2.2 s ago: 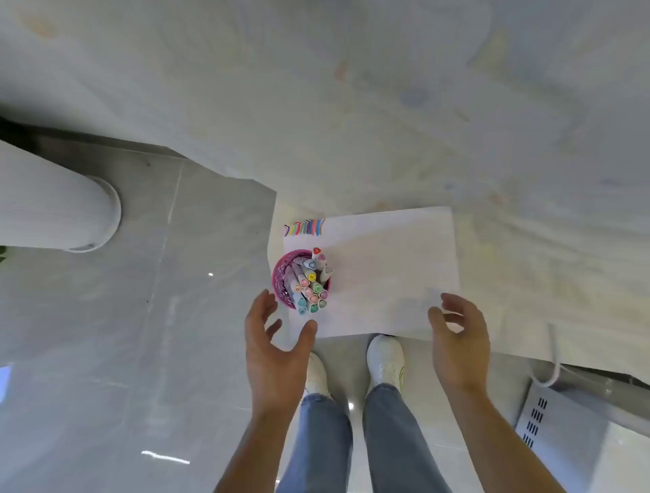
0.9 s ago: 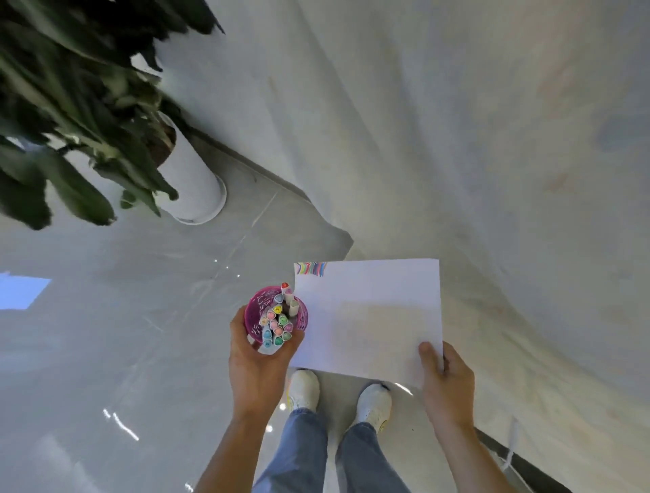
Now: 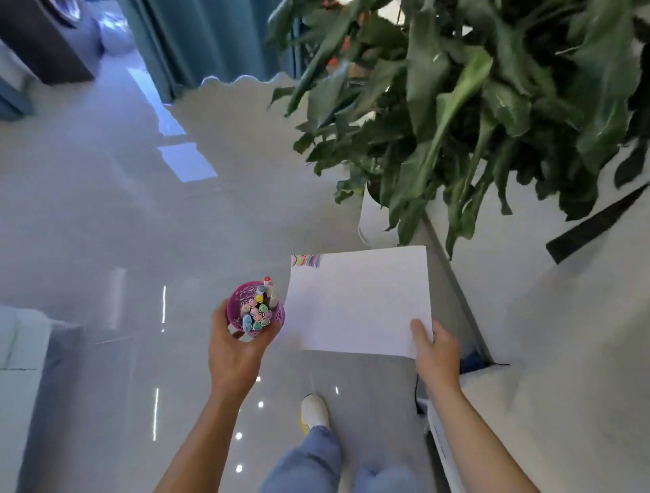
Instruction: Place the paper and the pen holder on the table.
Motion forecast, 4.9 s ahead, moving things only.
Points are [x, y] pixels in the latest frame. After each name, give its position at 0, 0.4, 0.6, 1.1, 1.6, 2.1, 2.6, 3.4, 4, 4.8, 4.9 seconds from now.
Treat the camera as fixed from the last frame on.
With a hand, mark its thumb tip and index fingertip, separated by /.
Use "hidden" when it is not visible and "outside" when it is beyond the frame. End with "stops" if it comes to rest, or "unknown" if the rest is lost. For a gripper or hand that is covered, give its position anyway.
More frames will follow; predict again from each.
white paper with colored stripes: [359, 303] [290, 266] [260, 245] [184, 188] [121, 155] [64, 114] [14, 82] outside outside outside outside
magenta pen holder: [255, 310] [156, 290] [120, 274] [52, 189] outside outside outside outside outside outside outside
bunch of white markers: [259, 309] [159, 287] [123, 271] [59, 189] outside outside outside outside outside outside outside
left hand: [284, 325]/[245, 299] [186, 295]/[140, 279] [154, 275]/[108, 266] [88, 190]/[44, 189] [15, 147]/outside outside outside outside outside outside outside
right hand: [416, 322]/[412, 333] [330, 266]/[327, 271] [297, 238]/[295, 243] [210, 161]/[211, 170] [137, 123]/[139, 130] [69, 76]/[81, 87] [18, 40]/[26, 46] outside outside outside outside

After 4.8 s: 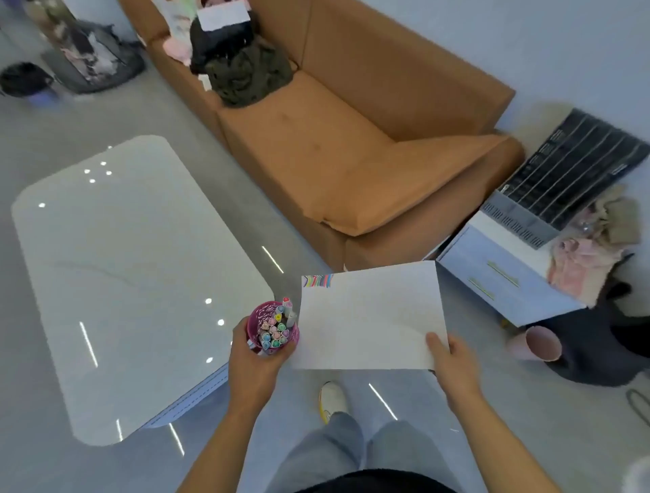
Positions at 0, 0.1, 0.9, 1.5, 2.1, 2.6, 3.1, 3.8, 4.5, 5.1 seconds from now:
white paper with colored stripes: [370, 318] [357, 292] [278, 172] [199, 160] [145, 158] [136, 173] [158, 191] [180, 234] [182, 232] [182, 225]
magenta pen holder: [272, 327] [263, 307] [221, 213] [153, 201] [126, 198] [148, 209] [174, 221] [196, 256] stops
bunch of white markers: [276, 328] [268, 303] [220, 196] [146, 181] [113, 175] [132, 187] [158, 203] [187, 242] [194, 242] [192, 241]
left hand: [299, 340]/[262, 315] [288, 313]/[251, 293] [241, 197]/[206, 196] [165, 177]/[130, 185] [126, 165]/[101, 185] [141, 176]/[124, 198] [164, 191]/[153, 212] [189, 233]/[184, 252] [200, 233]/[193, 249] [199, 231]/[193, 249]
right hand: [431, 336]/[423, 345] [415, 302]/[408, 309] [320, 158]/[316, 160] [229, 135]/[227, 139] [156, 125]/[165, 129] [132, 140]/[140, 139] [149, 161]/[156, 162] [172, 207]/[176, 208] [176, 206]/[171, 206] [197, 230]/[186, 235]

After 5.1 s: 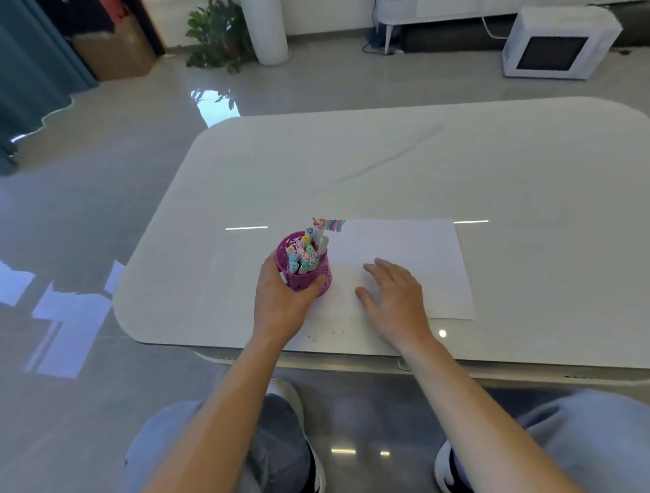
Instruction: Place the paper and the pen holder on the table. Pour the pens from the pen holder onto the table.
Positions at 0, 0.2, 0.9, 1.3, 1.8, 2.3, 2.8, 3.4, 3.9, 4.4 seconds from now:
white paper with colored stripes: [391, 268] [394, 267] [414, 280] stops
magenta pen holder: [304, 266] [303, 263] [258, 268] [260, 267] [247, 267] [257, 279] [258, 273] [248, 254] [237, 257] [237, 257]
bunch of white markers: [306, 254] [305, 252] [254, 257] [253, 254] [247, 253] [251, 242] [261, 235] [305, 272] [312, 258] [319, 276]
left hand: [325, 277]/[290, 248] [325, 275]/[287, 246] [275, 283]/[238, 246] [281, 278]/[235, 238] [279, 276]/[246, 243] [287, 275]/[249, 238] [281, 275]/[234, 232] [253, 267]/[237, 227] [310, 262]/[310, 244] [316, 276]/[316, 246]
right hand: [359, 288]/[365, 266] [350, 290]/[361, 263] [378, 307]/[387, 279] [282, 284]/[307, 245] [230, 258]/[247, 238] [239, 229]/[245, 228] [281, 195]/[281, 202] [335, 237]/[330, 247] [333, 238]/[327, 252] [379, 273]/[373, 263]

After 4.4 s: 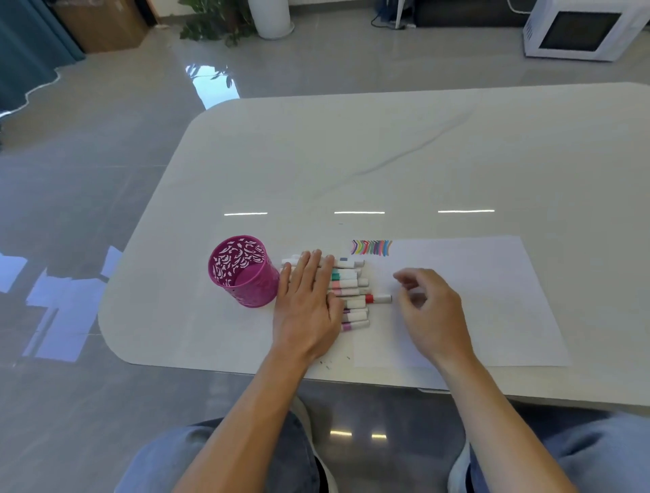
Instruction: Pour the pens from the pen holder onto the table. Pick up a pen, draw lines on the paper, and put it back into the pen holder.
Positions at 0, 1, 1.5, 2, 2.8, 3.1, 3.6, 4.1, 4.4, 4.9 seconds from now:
white paper with colored stripes: [449, 301] [449, 301] [452, 300] [474, 318] [471, 316] [472, 310] stops
bunch of white markers: [333, 293] [309, 282] [315, 284] [315, 282] [307, 283] stops
white marker with purple band: hidden hidden hidden hidden hidden hidden [382, 266] [417, 259] [432, 279] [425, 282]
left hand: [330, 292]/[328, 256] [337, 286]/[330, 254] [340, 294]/[331, 261] [352, 311]/[348, 294] [359, 335]/[361, 322] [363, 336]/[369, 322] [388, 265]/[398, 251] [410, 257]/[410, 254] [417, 271]/[421, 276] [408, 275]/[413, 285]
right hand: [402, 290]/[395, 278] [349, 288]/[355, 246] [391, 302]/[397, 272] [422, 322]/[427, 292] [421, 330]/[426, 298] [420, 330]/[424, 298] [406, 294]/[403, 266] [426, 267]/[424, 270] [428, 279]/[428, 285] [418, 281]/[437, 289]

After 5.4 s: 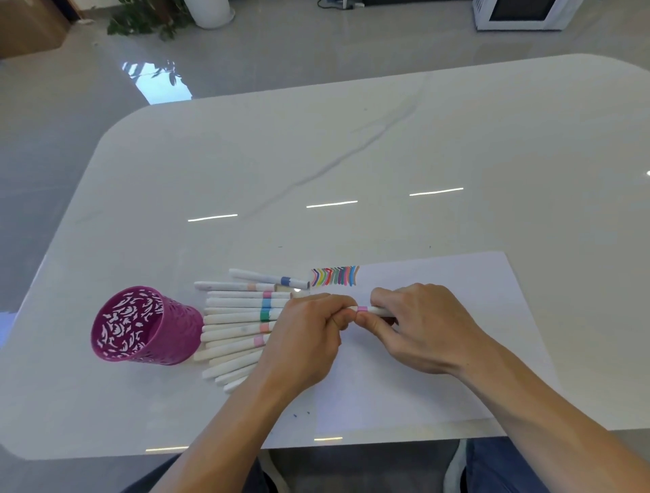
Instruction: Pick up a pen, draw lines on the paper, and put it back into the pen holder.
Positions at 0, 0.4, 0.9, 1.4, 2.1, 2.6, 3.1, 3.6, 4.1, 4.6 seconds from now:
white marker with purple band: [370, 310] [400, 294] [398, 274] [368, 284] [403, 290] [406, 288] [404, 288] [401, 286] stops
left hand: [344, 306]/[354, 320] [328, 304]/[338, 311] [346, 313]/[351, 305] [350, 328]/[354, 318] [354, 332]/[358, 325] [355, 331]/[358, 323] [351, 324]/[358, 318] [351, 326]/[357, 319] [351, 325]/[356, 318] [350, 331]/[354, 321]
right hand: [355, 311]/[393, 320] [377, 287]/[425, 308] [396, 274]/[384, 272] [390, 290]/[370, 273] [377, 281]/[380, 281] [380, 282]/[394, 284] [377, 280]/[388, 280] stops

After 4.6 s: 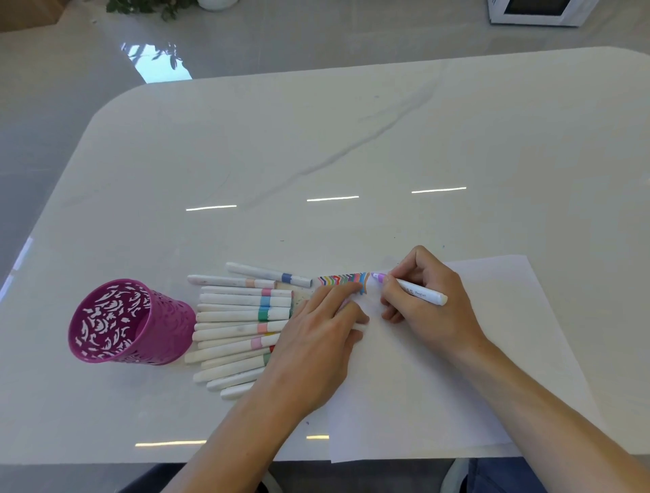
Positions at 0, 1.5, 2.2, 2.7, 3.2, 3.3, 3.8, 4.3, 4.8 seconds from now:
white marker with purple band: [410, 288] [420, 290] [431, 300] [441, 287] [413, 284] [413, 281] [413, 287] [386, 283] [219, 288]
left hand: [355, 334]/[360, 324] [363, 319]/[370, 312] [356, 314]/[362, 310] [355, 304]/[371, 309] [358, 301]/[379, 301] [359, 299]/[379, 298] [358, 298]/[378, 292] [336, 295]/[349, 290] [199, 259]/[213, 241]
right hand: [384, 277]/[399, 283] [389, 283]/[406, 287] [404, 294]/[404, 303] [421, 281]/[414, 295] [402, 279]/[394, 299] [405, 275]/[395, 294] [407, 280]/[389, 291] [384, 280]/[367, 284] [366, 299]/[362, 294]

